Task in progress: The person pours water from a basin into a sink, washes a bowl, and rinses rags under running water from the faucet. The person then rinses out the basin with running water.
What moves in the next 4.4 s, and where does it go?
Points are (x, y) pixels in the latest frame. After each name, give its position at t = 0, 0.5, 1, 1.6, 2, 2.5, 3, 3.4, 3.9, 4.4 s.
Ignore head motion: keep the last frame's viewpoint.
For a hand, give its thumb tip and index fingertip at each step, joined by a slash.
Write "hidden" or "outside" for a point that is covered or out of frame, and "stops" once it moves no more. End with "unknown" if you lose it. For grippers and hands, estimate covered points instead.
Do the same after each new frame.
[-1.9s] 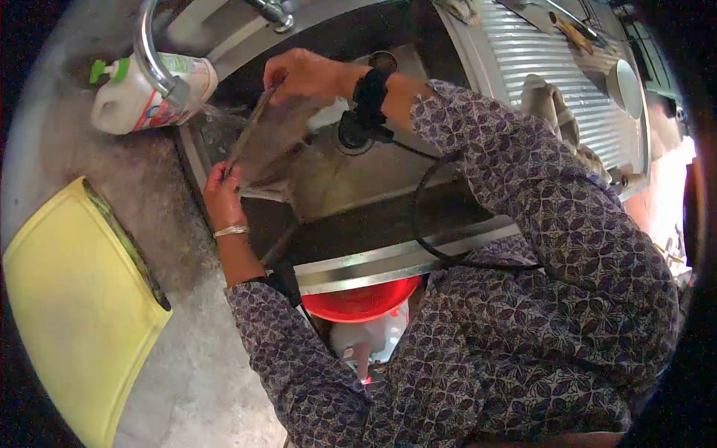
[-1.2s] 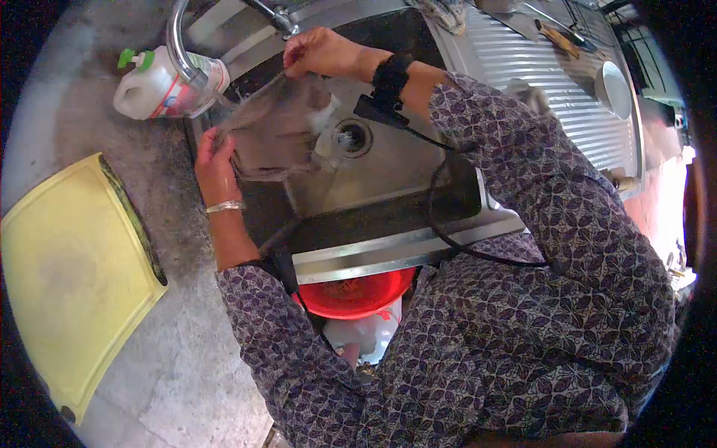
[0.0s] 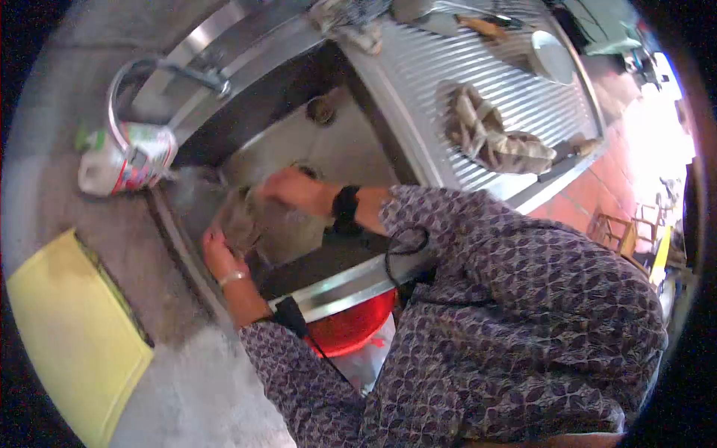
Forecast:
grey-brown rag: (241, 218) (240, 210) (215, 219) (458, 115) (390, 111) stops
stained beige rag: (350, 27) (350, 27) (350, 27) (350, 27) (350, 27) (294, 84) (226, 226) (227, 222) (242, 226) (226, 227)
steel wool scrubber: (364, 9) (364, 9) (364, 9) (364, 9) (364, 9) outside (358, 18) stops
left hand: (219, 219)/(223, 212) (221, 204)/(232, 194) (200, 203)/(208, 196) (229, 160)/(234, 155) (343, 79)/(338, 74) (275, 109)/(273, 111) (213, 220)/(205, 221) (204, 229)/(199, 222) (223, 230)/(226, 222) (216, 230)/(208, 224)
right hand: (260, 194)/(264, 197) (241, 170)/(252, 171) (235, 185)/(237, 176) (486, 160)/(475, 122) (380, 34)/(360, 10) outside (273, 101)/(265, 88) (240, 210)/(236, 201) (233, 204)/(239, 196) (238, 219)/(226, 210)

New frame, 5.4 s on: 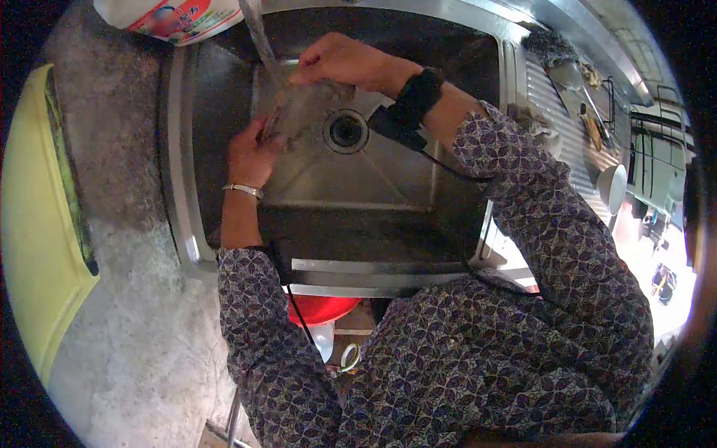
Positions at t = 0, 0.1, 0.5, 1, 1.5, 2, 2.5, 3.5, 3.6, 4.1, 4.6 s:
stained beige rag: (297, 112) (296, 115) (299, 117) (302, 141) (297, 144) (292, 148) (304, 110) (308, 112) (332, 104) (329, 117) (330, 122)
left hand: (276, 133)/(271, 120) (276, 137)/(270, 124) (296, 106)/(283, 97) (283, 126)/(284, 119) (294, 118)/(309, 112) (286, 124)/(294, 116) (266, 137)/(254, 126) (291, 106)/(306, 101) (288, 106)/(300, 102) (296, 111)/(307, 107) (293, 120)/(306, 113)
right hand: (294, 79)/(300, 77) (297, 83)/(302, 81) (287, 95)/(282, 88) (300, 116)/(299, 111) (304, 119)/(303, 115) (301, 116)/(307, 110) (313, 69)/(309, 67) (295, 108)/(302, 101) (321, 69)/(330, 73) (310, 83)/(313, 89) (317, 99)/(319, 108)

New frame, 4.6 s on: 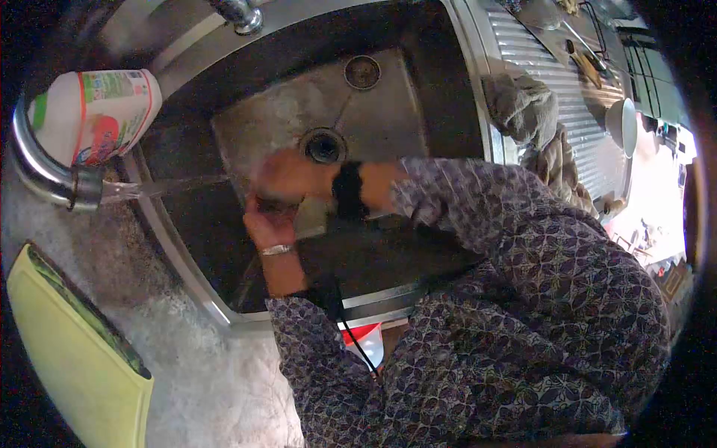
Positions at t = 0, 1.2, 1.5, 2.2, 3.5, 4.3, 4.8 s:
stained beige rag: (272, 199) (238, 182) (231, 198) (239, 243) (256, 226) (261, 192) (258, 199)
left hand: (251, 189)/(261, 175) (234, 195)/(212, 175) (223, 214)/(218, 208) (223, 248)/(217, 239) (242, 207)/(251, 201) (234, 207)/(242, 197) (235, 213)/(242, 198)
right hand: (257, 173)/(266, 176) (240, 177)/(243, 164) (230, 196)/(222, 178) (219, 243)/(231, 228) (238, 212)/(241, 203) (242, 153)/(254, 148) (235, 163)/(240, 155)

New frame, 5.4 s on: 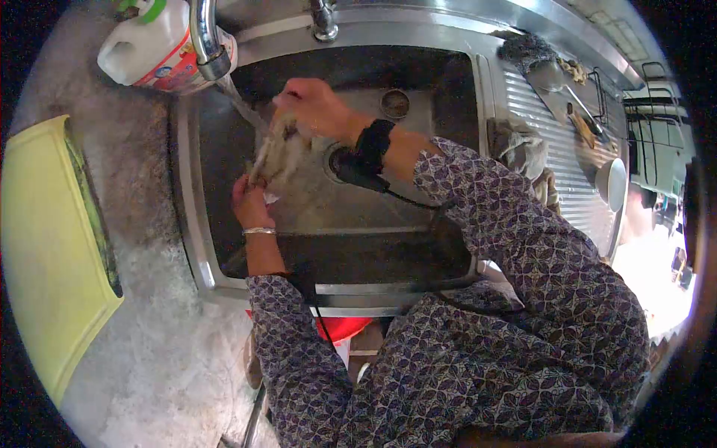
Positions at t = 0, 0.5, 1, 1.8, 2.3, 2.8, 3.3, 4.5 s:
stained beige rag: (282, 151) (285, 137) (287, 139) (316, 156) (320, 156) (316, 155) (307, 153) (283, 134)
left hand: (262, 176)/(254, 170) (275, 165)/(267, 154) (279, 142)/(264, 129) (292, 142)/(304, 140) (290, 141)/(303, 137) (295, 148)/(304, 142) (283, 160)/(286, 152) (278, 126)/(267, 113)
right hand: (277, 99)/(282, 105) (268, 77)/(276, 82) (271, 92)/(272, 89) (298, 121)/(307, 121) (312, 109)/(318, 109) (318, 135)/(319, 133) (312, 110)/(314, 105) (318, 118)/(309, 116)

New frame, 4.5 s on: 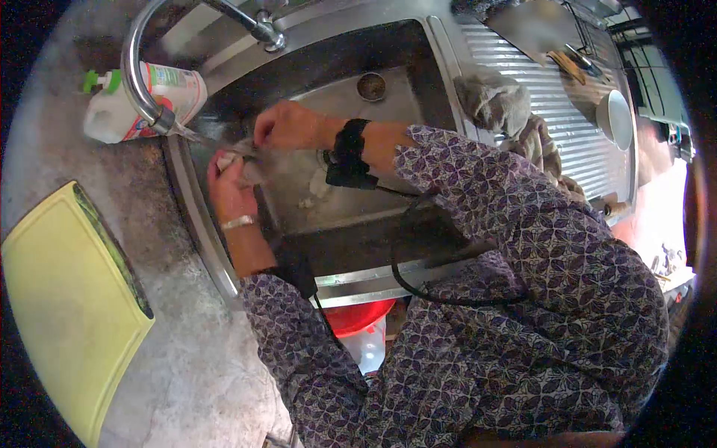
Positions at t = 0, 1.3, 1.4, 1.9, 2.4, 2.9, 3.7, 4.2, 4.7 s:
stained beige rag: (241, 164) (244, 177) (250, 184) (279, 154) (328, 133) (370, 117) (330, 78) (231, 166) (229, 185)
left hand: (236, 157)/(223, 146) (211, 162)/(224, 148) (218, 158)/(237, 147) (260, 124)/(253, 112) (300, 106)/(304, 129) (319, 84)/(335, 98) (307, 120)/(300, 111) (231, 180)/(229, 172) (202, 195)/(199, 188)
right hand: (267, 139)/(260, 138) (251, 185)/(234, 167) (244, 167)/(231, 168) (288, 180)/(289, 177) (337, 173)/(336, 168) (413, 140)/(401, 126) (362, 88)/(356, 86) (228, 163)/(220, 152) (253, 140)/(239, 133)

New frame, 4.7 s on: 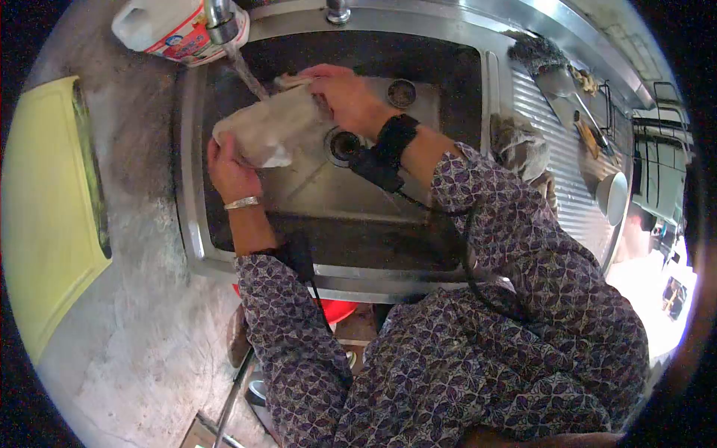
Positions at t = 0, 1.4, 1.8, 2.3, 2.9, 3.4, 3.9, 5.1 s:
stained beige rag: (269, 127) (327, 145) (324, 139) (339, 135) (293, 96) (273, 128) (275, 143) (276, 118)
left hand: (234, 127)/(230, 120) (302, 124)/(318, 119) (311, 114)/(316, 111) (312, 122)/(313, 117) (285, 103)/(281, 84) (259, 124)/(253, 106) (246, 147)/(235, 136) (256, 105)/(253, 91)
right hand: (313, 91)/(303, 78) (316, 104)/(322, 103) (313, 111)/(317, 104) (320, 98)/(326, 90) (309, 83)/(294, 65) (283, 130)/(278, 112) (293, 115)/(287, 100) (307, 104)/(301, 87)

